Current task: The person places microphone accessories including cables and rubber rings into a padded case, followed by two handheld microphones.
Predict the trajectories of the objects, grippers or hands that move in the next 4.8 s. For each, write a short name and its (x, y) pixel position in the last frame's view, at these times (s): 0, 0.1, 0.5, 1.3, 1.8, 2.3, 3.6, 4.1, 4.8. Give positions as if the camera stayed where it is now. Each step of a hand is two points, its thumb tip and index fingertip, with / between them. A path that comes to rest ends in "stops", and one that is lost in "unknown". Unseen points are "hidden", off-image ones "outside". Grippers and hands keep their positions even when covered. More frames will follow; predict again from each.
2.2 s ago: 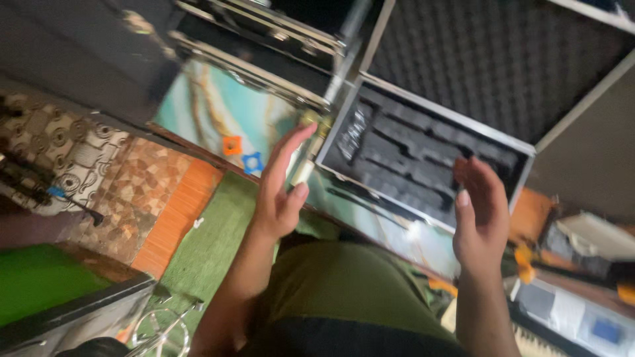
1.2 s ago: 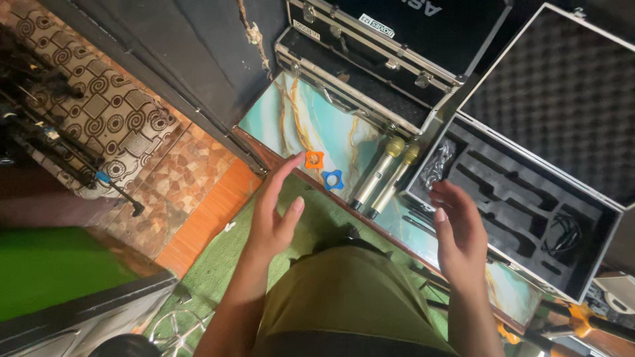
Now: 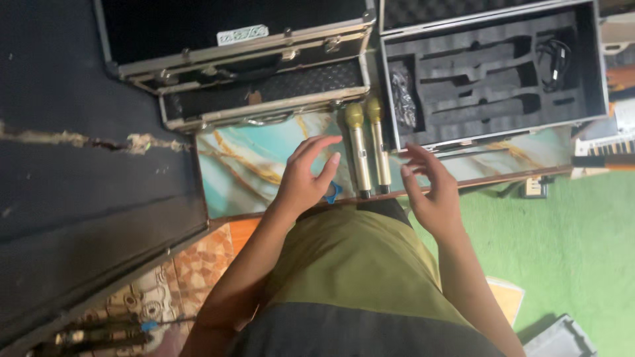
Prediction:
gold handheld microphone: (359, 149) (359, 149) (359, 147) (369, 156) (380, 165) (417, 150) (527, 99) (510, 95) (497, 96)
left hand: (337, 158)/(338, 140) (344, 154)/(350, 139) (350, 155)/(366, 146) (359, 165)/(363, 143) (344, 183)/(347, 150) (384, 168)/(386, 137) (527, 122)/(524, 99) (544, 98)/(522, 89) (488, 83)/(451, 65)
right hand: (405, 171)/(409, 148) (395, 170)/(399, 153) (356, 185)/(368, 177) (397, 185)/(406, 165) (430, 187)/(436, 161) (473, 167)/(480, 141) (576, 81)/(585, 62) (539, 75)/(539, 64) (549, 118)/(545, 94)

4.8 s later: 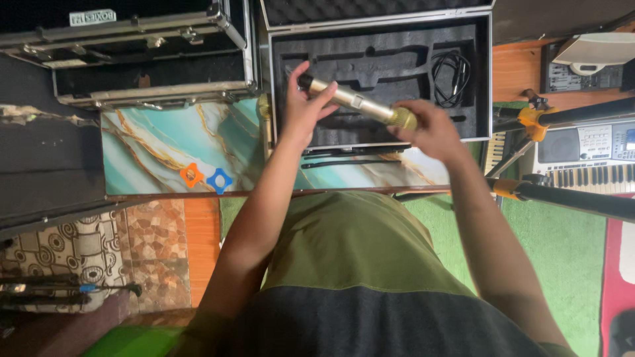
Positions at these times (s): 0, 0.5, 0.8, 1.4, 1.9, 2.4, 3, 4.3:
gold handheld microphone: (357, 102) (375, 115) stops
left hand: (332, 87)/(309, 65) (339, 127)/(335, 112) (340, 128)/(337, 116) (327, 122)/(327, 122) (331, 120)/(325, 97) (251, 137)/(232, 106) (188, 154)/(169, 131) (256, 153)/(249, 141)
right hand: (390, 131)/(396, 106) (413, 128)/(413, 101) (416, 127)/(413, 107) (425, 121)/(413, 106) (418, 126)/(425, 96) (379, 130)/(386, 91) (249, 129)/(245, 101) (255, 110)/(242, 100)

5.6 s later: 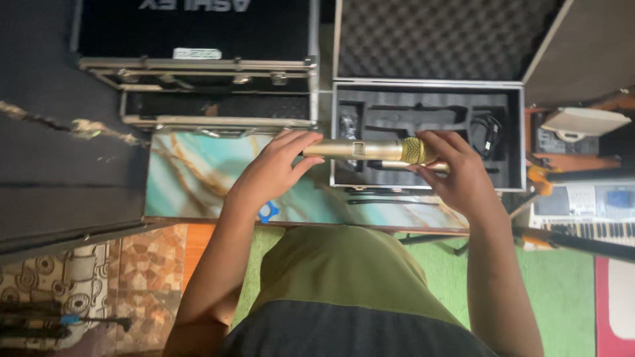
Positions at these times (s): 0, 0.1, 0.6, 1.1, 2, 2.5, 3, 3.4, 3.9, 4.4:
gold handheld microphone: (362, 150) (383, 149) (456, 154) (433, 122) (419, 114) stops
left hand: (321, 161)/(320, 137) (343, 161)/(343, 136) (427, 159)/(428, 136) (413, 127)/(413, 110) (401, 114)/(396, 108) (396, 120)/(391, 112) (436, 147)/(432, 122) (427, 183)/(420, 159) (264, 233)/(244, 220) (221, 219)/(210, 208)
right hand: (412, 168)/(418, 133) (435, 169)/(444, 132) (514, 174)/(530, 141) (478, 134)/(487, 110) (464, 117)/(467, 102) (471, 118)/(469, 110) (519, 145)/(530, 127) (506, 172)/(512, 149) (336, 192)/(329, 174) (251, 212)/(238, 195)

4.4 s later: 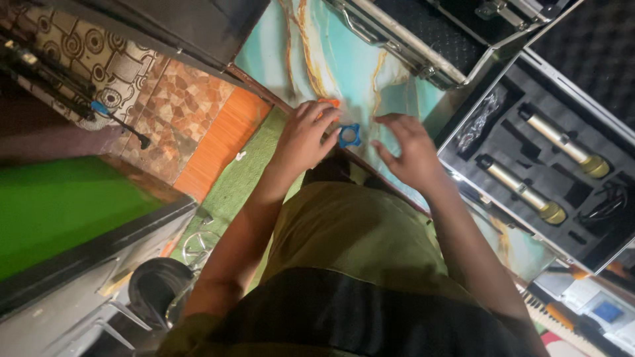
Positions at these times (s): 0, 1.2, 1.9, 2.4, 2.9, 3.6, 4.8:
orange rubber ring: (329, 103) (374, 118) (447, 152) (486, 171) (522, 146) (531, 149) (516, 149)
blue rubber ring: (348, 135) (397, 129) (472, 167) (530, 203) (577, 195) (572, 186) (552, 177)
left hand: (338, 132)/(338, 114) (375, 115)/(380, 106) (456, 149)/(458, 147) (498, 172)/(492, 165) (536, 146)/(527, 140) (547, 153)/(542, 142) (518, 151)/(516, 151)
right hand: (376, 146)/(378, 121) (396, 145)/(410, 117) (475, 187)/(502, 163) (533, 223)/(568, 203) (578, 214)/(605, 194) (573, 202)/(596, 187) (569, 194)/(561, 191)

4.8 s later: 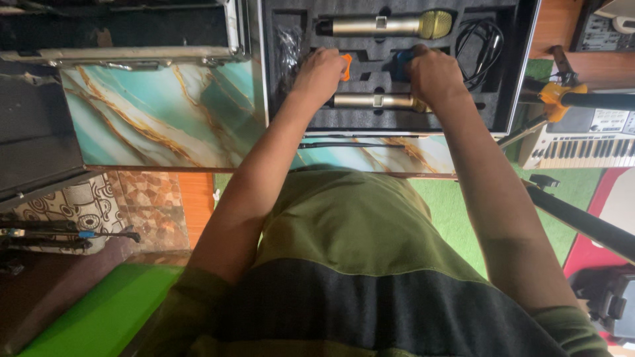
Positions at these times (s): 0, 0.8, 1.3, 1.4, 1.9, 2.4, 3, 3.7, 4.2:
left hand: (340, 71)/(339, 72) (343, 77)/(349, 61) (344, 74)/(352, 59) (342, 74)/(349, 59) (340, 78)/(333, 57) (338, 186)/(332, 153) (313, 220)/(303, 193) (311, 165)/(312, 154) (313, 169)/(311, 158)
right hand: (421, 75)/(415, 75) (408, 80)/(406, 59) (402, 82)/(402, 58) (404, 81)/(405, 58) (419, 86)/(426, 63) (455, 170)/(473, 140) (442, 223)/(460, 195) (394, 171)/(390, 160) (407, 168)/(405, 160)

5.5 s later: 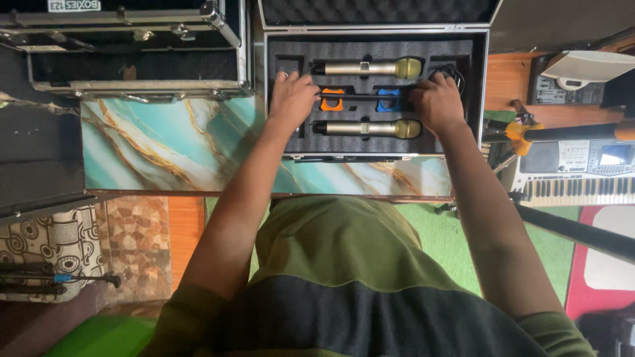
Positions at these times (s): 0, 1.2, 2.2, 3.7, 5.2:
black antenna rod: (347, 160) (347, 160) (346, 164) (384, 139) (360, 101)
left hand: (318, 99)/(315, 95) (316, 168)/(314, 160) (306, 170)/(303, 164) (368, 158)/(367, 145) (328, 105)/(325, 101)
right hand: (416, 102)/(413, 100) (391, 174)/(392, 164) (391, 168)/(395, 166) (410, 129)/(411, 117) (398, 101)/(400, 97)

